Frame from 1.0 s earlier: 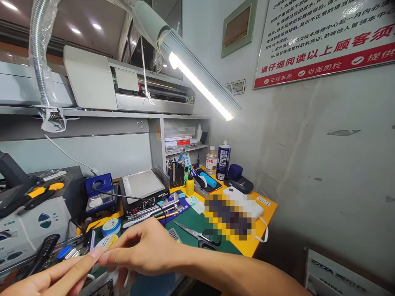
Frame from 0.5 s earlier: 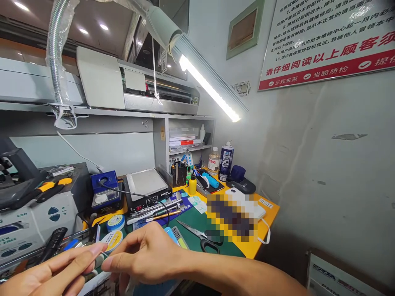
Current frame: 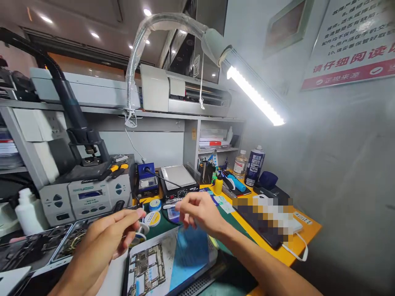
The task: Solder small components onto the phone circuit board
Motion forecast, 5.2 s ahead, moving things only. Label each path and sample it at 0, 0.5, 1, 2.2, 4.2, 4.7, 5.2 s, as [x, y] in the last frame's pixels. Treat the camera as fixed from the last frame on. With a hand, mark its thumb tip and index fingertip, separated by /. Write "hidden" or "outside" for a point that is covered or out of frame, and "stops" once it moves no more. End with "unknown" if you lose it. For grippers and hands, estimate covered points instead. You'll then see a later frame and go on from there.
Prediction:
phone circuit board: [147, 268] [147, 268] [148, 266] [158, 260] stops
right hand: [172, 205]/[175, 214] outside/[150, 233] outside/[132, 249] [164, 280]/[140, 243] [162, 234]/[166, 239] [161, 230]/[166, 237] [160, 231]/[165, 241]

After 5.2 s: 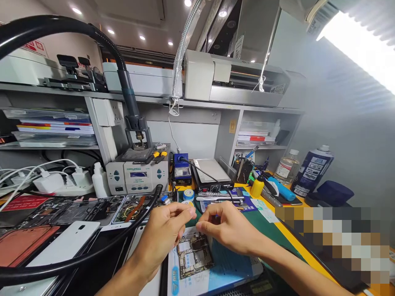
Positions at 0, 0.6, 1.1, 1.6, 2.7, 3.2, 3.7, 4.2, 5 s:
grey soldering iron: [201, 171] [201, 171] [201, 171] hidden [243, 170] [234, 200] [237, 200] stops
spool of solder wire: hidden hidden [177, 224] [174, 223] [176, 227] hidden hidden hidden [176, 207]
left hand: [197, 206]/[196, 216] [196, 205]/[191, 215] [187, 203]/[184, 207] [174, 197]/[175, 199] [186, 206]/[186, 217] [193, 214]/[189, 214] [195, 216]/[193, 216] [200, 217]/[200, 215] [199, 216]/[202, 221]
right hand: [199, 226]/[204, 237] [219, 194]/[224, 203] [238, 190]/[235, 188] unknown

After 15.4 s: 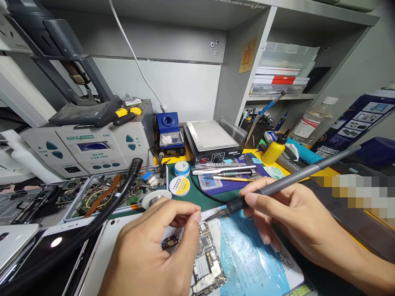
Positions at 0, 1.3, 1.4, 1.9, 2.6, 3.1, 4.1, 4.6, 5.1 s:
grey soldering iron: [272, 189] [273, 189] [273, 189] [277, 192] [278, 207] [291, 213] [294, 239] [296, 255] [298, 239]
right hand: [245, 197]/[242, 201] [244, 202]/[244, 202] [244, 203]/[244, 202] [245, 202]/[244, 202] [250, 210]/[247, 211] [254, 216]/[251, 217] unknown

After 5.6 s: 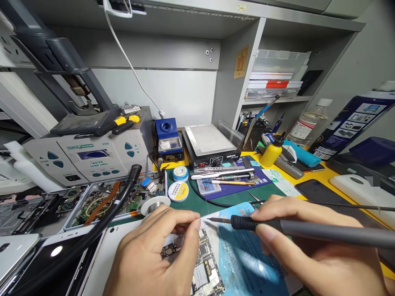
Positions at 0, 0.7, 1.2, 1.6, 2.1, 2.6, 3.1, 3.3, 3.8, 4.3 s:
grey soldering iron: [295, 229] [295, 221] [295, 221] [290, 213] [289, 213] [286, 212] [287, 219] [288, 231] [291, 256] [292, 244]
right hand: [256, 222]/[253, 222] [255, 217]/[255, 216] [257, 221]/[256, 221] [252, 210]/[251, 216] [251, 211]/[248, 217] [248, 213]/[246, 218] [246, 218]/[245, 221] [249, 227]/[246, 228] [254, 244]/[247, 244] [254, 236]/[253, 234]

